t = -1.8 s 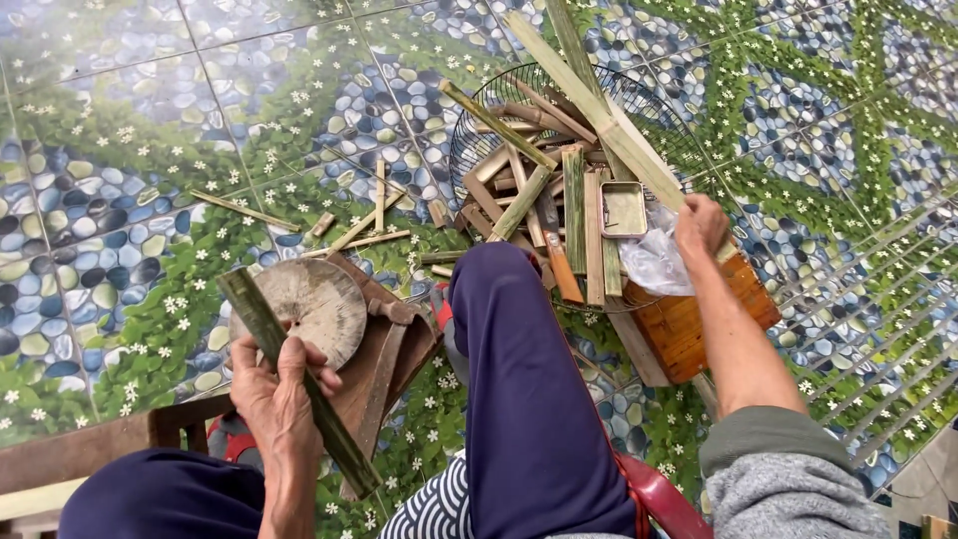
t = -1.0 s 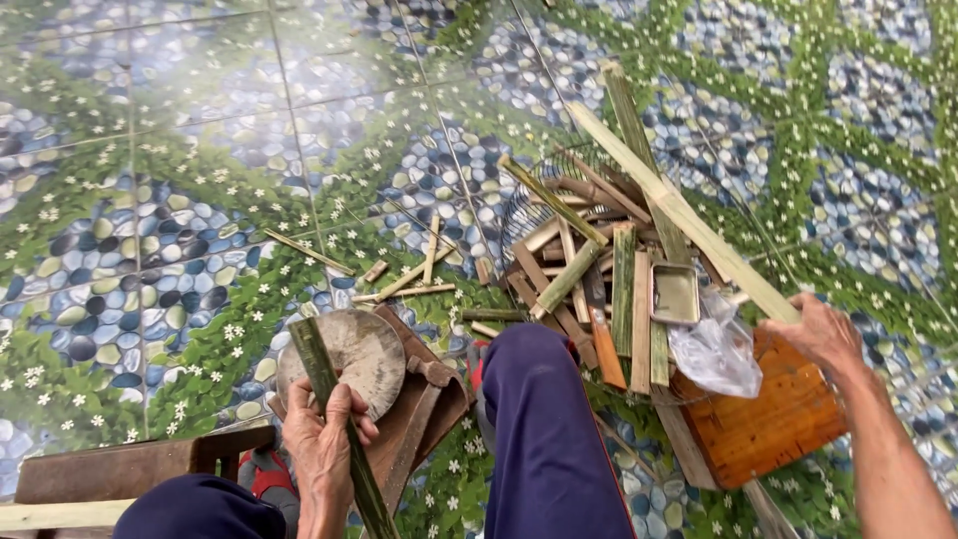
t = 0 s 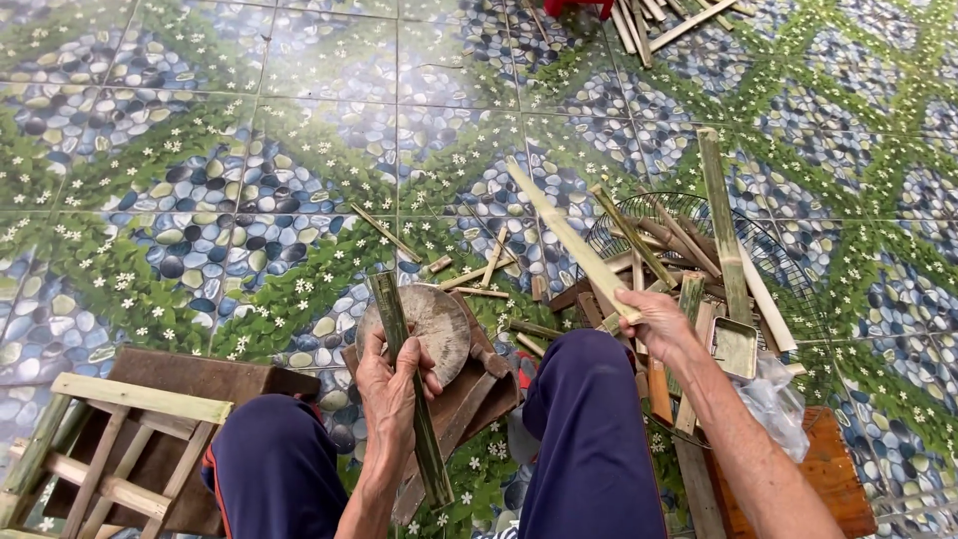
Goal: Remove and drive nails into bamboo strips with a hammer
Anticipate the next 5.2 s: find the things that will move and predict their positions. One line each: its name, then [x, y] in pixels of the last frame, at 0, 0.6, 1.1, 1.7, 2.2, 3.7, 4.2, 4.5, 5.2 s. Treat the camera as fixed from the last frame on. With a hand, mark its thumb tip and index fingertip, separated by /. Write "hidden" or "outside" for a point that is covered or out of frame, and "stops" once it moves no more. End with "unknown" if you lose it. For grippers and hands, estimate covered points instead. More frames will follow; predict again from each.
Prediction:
short dark green bamboo strip: [412, 389] [401, 377] [396, 384] [395, 373] [406, 380] [387, 365] [398, 382] [418, 375] [359, 368]
long pale bamboo strip: [572, 243] [514, 224] [482, 232] [483, 119] [500, 32] stops
long green bamboo strip with node: [723, 225] [723, 225] [723, 225] [723, 225] [723, 225] [727, 219] [615, 153] [466, 240] [329, 332]
left hand: [412, 339]/[410, 337] [403, 341]/[402, 335] [394, 342]/[392, 339] [415, 378]/[415, 376] [412, 352]/[412, 350] [400, 357]/[393, 352] [393, 344]/[402, 339] [408, 336]/[423, 338] [342, 334]/[351, 325]
right hand: [618, 297]/[614, 296] [538, 254]/[537, 261] [497, 284]/[494, 287] [488, 164]/[490, 162] [522, 256]/[516, 241] [747, 285]/[760, 276] [663, 218]/[665, 203] [504, 282]/[506, 275] [464, 442]/[477, 425]

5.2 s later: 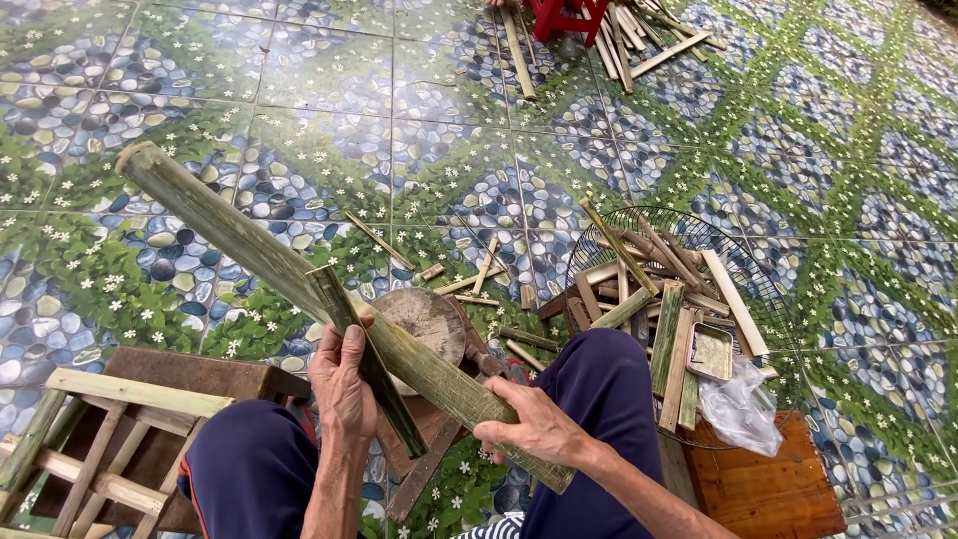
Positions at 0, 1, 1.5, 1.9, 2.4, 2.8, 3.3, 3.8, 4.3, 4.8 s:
short dark green bamboo strip: [368, 362] [394, 366] [404, 377] [373, 378] [406, 388] [423, 367] [436, 364] [437, 373] [447, 367] [458, 350]
long green bamboo strip with node: [356, 317] [488, 274] [465, 263] [472, 118] [488, 61] [488, 61] hidden hidden hidden hidden
left hand: [354, 329]/[361, 321] [367, 320]/[380, 318] [372, 331]/[389, 327] [369, 372]/[387, 365] [384, 344]/[401, 339] [426, 340]/[442, 342] [451, 343]/[453, 347] [449, 342]/[455, 351] [457, 341]/[459, 328] [467, 355]/[465, 338]
right hand: [472, 431]/[483, 416] [516, 329]/[516, 336] [486, 324]/[483, 331] [503, 162]/[543, 153] [464, 272]/[459, 261] [458, 297]/[444, 279] [453, 297]/[451, 274] [446, 291]/[439, 274] [452, 276]/[444, 266] [477, 258]/[467, 250]

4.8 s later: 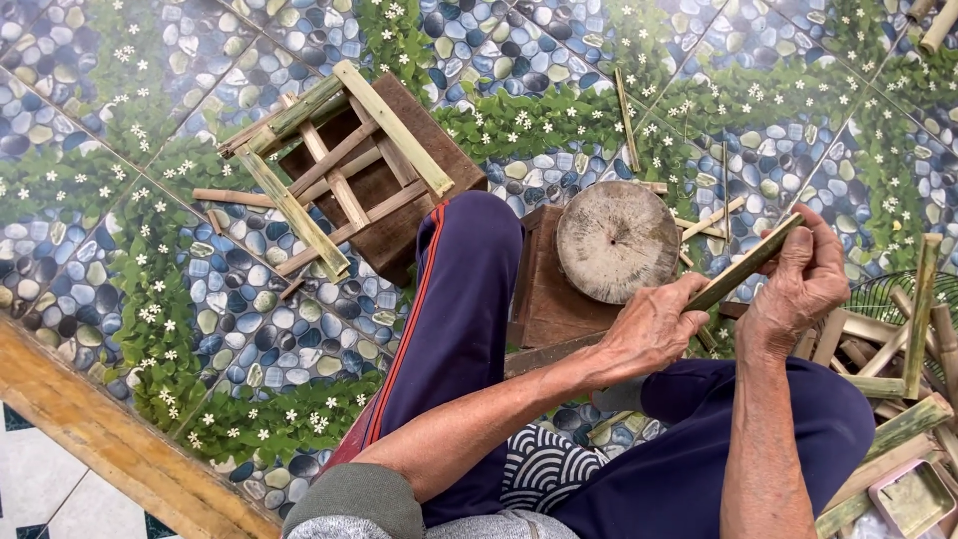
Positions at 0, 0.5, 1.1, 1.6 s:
short dark green bamboo strip: [689, 304] [685, 303] [688, 243] [654, 209]
left hand: [699, 317]/[708, 299] [695, 307]/[699, 298] [695, 248]/[699, 231] [654, 218]/[660, 192]
right hand: [806, 229]/[794, 211] [800, 229]/[793, 209] [666, 245]/[696, 206] [641, 246]/[620, 235]

